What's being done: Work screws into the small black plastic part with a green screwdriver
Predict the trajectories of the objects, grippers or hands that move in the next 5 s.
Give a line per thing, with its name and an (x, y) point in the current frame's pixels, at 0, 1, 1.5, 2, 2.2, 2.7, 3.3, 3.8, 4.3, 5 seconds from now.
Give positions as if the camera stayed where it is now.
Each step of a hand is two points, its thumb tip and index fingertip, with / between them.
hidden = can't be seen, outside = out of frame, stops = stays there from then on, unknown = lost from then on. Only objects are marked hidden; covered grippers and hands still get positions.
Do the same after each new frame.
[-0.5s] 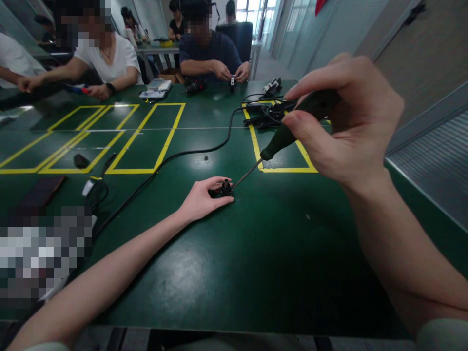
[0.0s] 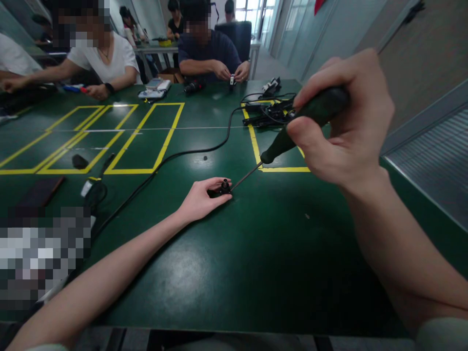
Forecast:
green-handled screwdriver: (288, 136) (286, 132) (282, 130) (284, 134) (281, 126) (282, 125) (299, 130) (301, 133) (298, 133) (297, 131)
right hand: (295, 125)/(287, 109) (292, 121)/(281, 93) (287, 120)/(282, 86) (276, 134)/(283, 87) (301, 122)/(282, 80) (290, 125)/(283, 68) (322, 95)/(300, 85) (320, 97)/(292, 93) (323, 96)/(293, 94) (322, 94)/(300, 82)

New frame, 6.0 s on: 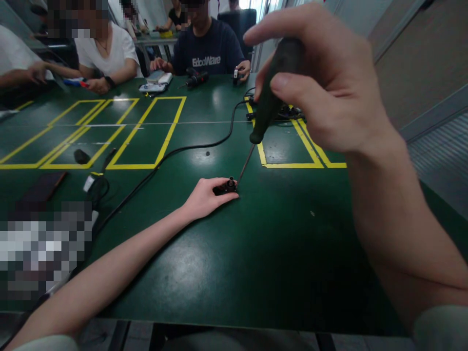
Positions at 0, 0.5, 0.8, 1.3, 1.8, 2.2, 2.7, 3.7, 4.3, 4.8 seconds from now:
green-handled screwdriver: (267, 109) (270, 112) (269, 113) (272, 118) (271, 110) (264, 113) (275, 114) (271, 121) stops
right hand: (272, 85)/(244, 44) (274, 57)/(263, 75) (255, 74)/(255, 71) (256, 87)/(263, 73) (270, 73)/(244, 70) (260, 100)/(233, 36) (266, 85)/(248, 82) (256, 94)/(274, 89) (252, 95)/(277, 88) (259, 95)/(281, 86)

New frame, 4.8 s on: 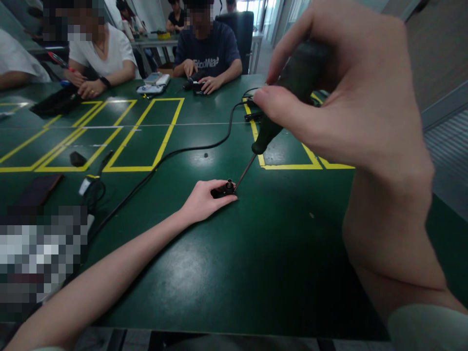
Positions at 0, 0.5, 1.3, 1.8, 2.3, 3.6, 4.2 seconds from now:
green-handled screwdriver: (272, 124) (271, 121) (275, 124) (295, 114) (318, 103) (275, 127) (274, 123)
right hand: (257, 99)/(279, 91) (252, 110)/(269, 94) (263, 100)/(292, 88) unknown

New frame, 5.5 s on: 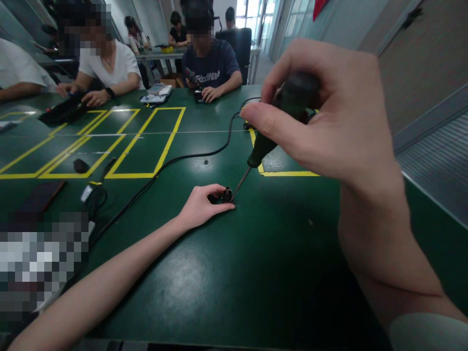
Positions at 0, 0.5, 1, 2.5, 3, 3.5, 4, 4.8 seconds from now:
green-handled screwdriver: (265, 141) (262, 139) (292, 135) (265, 143) (265, 142) (262, 135) (257, 138) hidden
left hand: (235, 206)/(231, 199) (235, 202)/(232, 199) (236, 209)/(226, 190) (238, 207)/(234, 196) stops
right hand: (242, 108)/(266, 111) (251, 123)/(257, 109) (263, 101)/(273, 100) (254, 104)/(273, 113) (247, 102)/(259, 108) (247, 91)/(265, 99) (240, 89)/(253, 100) unknown

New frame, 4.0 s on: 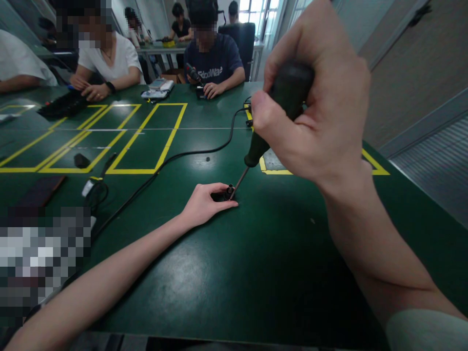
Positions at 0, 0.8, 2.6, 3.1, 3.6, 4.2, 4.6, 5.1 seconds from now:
green-handled screwdriver: (262, 137) hidden (251, 139) (253, 138) (288, 131) (292, 132) (294, 132) (307, 128)
small black plastic part: (224, 194) (224, 194) (224, 195) (225, 196) (225, 196) (231, 195) (237, 194) (227, 176)
left hand: (238, 205)/(235, 194) (238, 205)/(234, 195) (238, 205)/(235, 195) (233, 203)/(235, 195) (234, 204)/(235, 194) (232, 200)/(233, 191) (232, 197)/(232, 189) (222, 180)/(218, 166)

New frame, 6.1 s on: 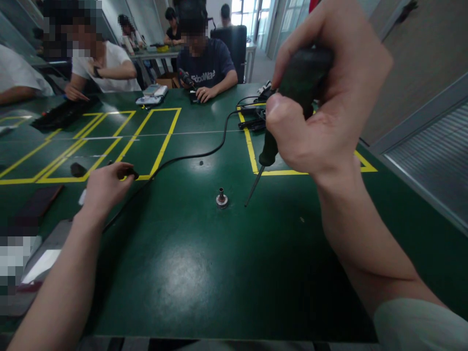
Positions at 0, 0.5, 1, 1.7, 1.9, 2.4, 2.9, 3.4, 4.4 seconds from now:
metal shaft with round disc: (222, 199) (222, 199) (227, 200) (175, 172) (157, 165) (128, 161) (132, 170) stops
left hand: (135, 177)/(135, 172) (135, 177)/(126, 167) (224, 210)/(225, 186) (179, 179)/(168, 155) (163, 171)/(150, 150) (139, 166)/(116, 147) (141, 173)/(124, 158) (142, 180)/(116, 158) (140, 174)/(132, 174)
right hand: (258, 100)/(281, 100) (265, 104)/(282, 99) (251, 120)/(265, 107) (251, 117)/(265, 105) (255, 124)/(266, 109) (254, 121)/(269, 107) (243, 121)/(265, 106) (254, 125)/(267, 109) (251, 125)/(266, 108)

